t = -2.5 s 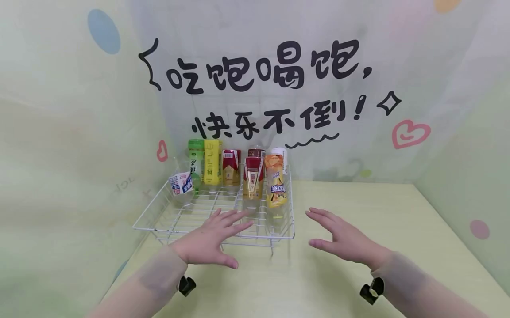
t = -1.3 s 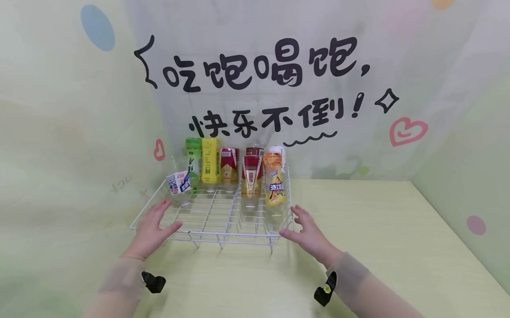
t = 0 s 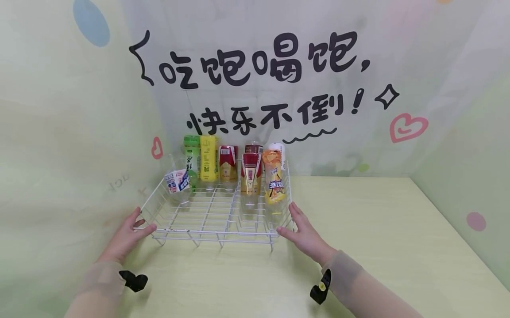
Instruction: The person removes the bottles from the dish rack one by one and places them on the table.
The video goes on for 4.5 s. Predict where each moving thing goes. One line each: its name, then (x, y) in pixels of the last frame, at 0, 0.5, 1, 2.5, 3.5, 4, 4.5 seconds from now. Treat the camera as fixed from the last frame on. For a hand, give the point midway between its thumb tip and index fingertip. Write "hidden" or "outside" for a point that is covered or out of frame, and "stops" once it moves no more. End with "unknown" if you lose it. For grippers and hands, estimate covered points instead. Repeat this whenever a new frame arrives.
white wire dish rack: (223, 202) (222, 202) (226, 202) (242, 204) (260, 205) (270, 206) (280, 207)
left hand: (141, 216) (141, 216) (145, 216) (168, 216) (188, 217) (201, 218) (211, 220)
right hand: (276, 214) (277, 215) (280, 216) (301, 221) (323, 221) (336, 222) (348, 223)

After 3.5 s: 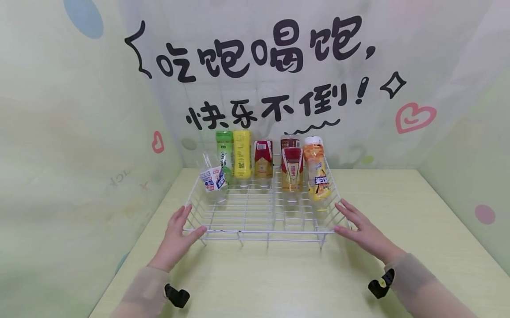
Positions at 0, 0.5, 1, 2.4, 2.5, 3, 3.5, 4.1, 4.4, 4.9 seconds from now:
white wire dish rack: (262, 201) (273, 201) (283, 202) (297, 204) stops
orange-labeled iced tea bottle: (318, 176) (318, 176) (318, 176) (318, 176) (318, 176) (318, 176) (318, 176) (318, 176) (318, 176) (349, 176)
left hand: (190, 214) (203, 214) (213, 216) (225, 218) (226, 218) (225, 217) (220, 211) (222, 211) (221, 216) (222, 217)
right hand: (327, 216) (341, 216) (353, 217) (370, 219) (370, 220) (369, 221) (369, 203) (359, 168) (350, 165) (345, 171)

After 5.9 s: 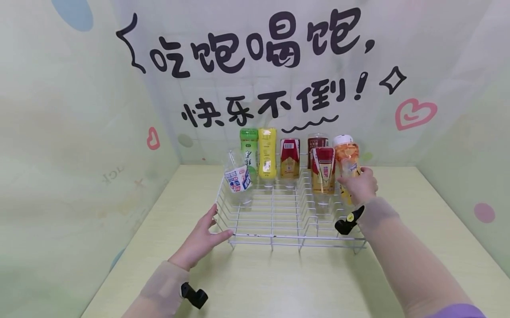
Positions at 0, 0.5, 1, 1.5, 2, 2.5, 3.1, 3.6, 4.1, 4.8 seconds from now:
orange-labeled iced tea bottle: (349, 174) (355, 169) (361, 159) (354, 153) (335, 154) (311, 162) (290, 174) (287, 177) (284, 177) (281, 175)
right hand: (344, 173) (346, 171) (352, 161) (344, 157) (332, 162) (315, 166) (292, 172) (287, 172) stops

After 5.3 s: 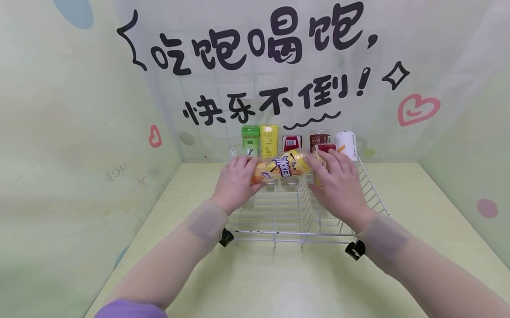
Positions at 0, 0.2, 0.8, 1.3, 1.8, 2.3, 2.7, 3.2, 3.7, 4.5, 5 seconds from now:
orange-labeled iced tea bottle: (279, 167) (271, 164) (247, 159) (220, 151) (193, 155) (188, 159) (191, 165) (200, 168) (203, 172) (206, 174) (206, 175)
left hand: (255, 172) (249, 172) (231, 171) (213, 170) (192, 172) (188, 172) (193, 176) (201, 177) (203, 180) (205, 183) (205, 184)
right hand: (301, 172) (312, 175) (351, 193) (367, 214) (371, 224) (371, 225) unknown

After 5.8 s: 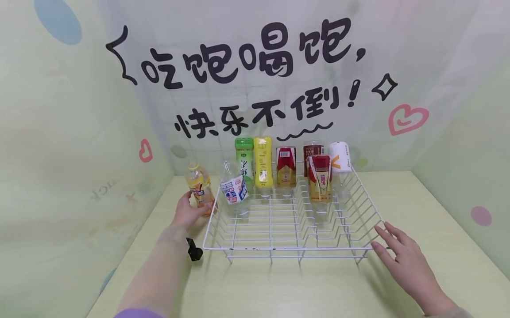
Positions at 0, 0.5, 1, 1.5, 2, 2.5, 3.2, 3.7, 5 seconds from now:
clear bottle with white and blue label: (233, 189) (233, 189) (233, 189) (233, 189) (233, 187) (232, 186) (233, 186) (235, 186) (237, 174)
left hand: (194, 197) (179, 196) (184, 183) (214, 180) (226, 188) (225, 187) (229, 189) (229, 189) (231, 176)

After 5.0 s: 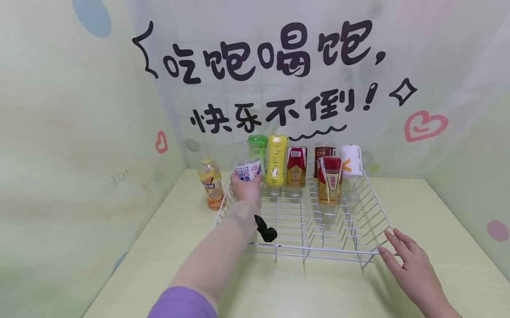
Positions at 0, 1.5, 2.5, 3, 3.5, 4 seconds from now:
clear bottle with white and blue label: (248, 170) (280, 174) (293, 192) (291, 196) (292, 198) (291, 201)
left hand: (242, 172) (266, 179) (276, 192) (280, 195) (281, 196) (281, 199)
right hand: (375, 239) (376, 237) (322, 200) (287, 196) (288, 198) (286, 202)

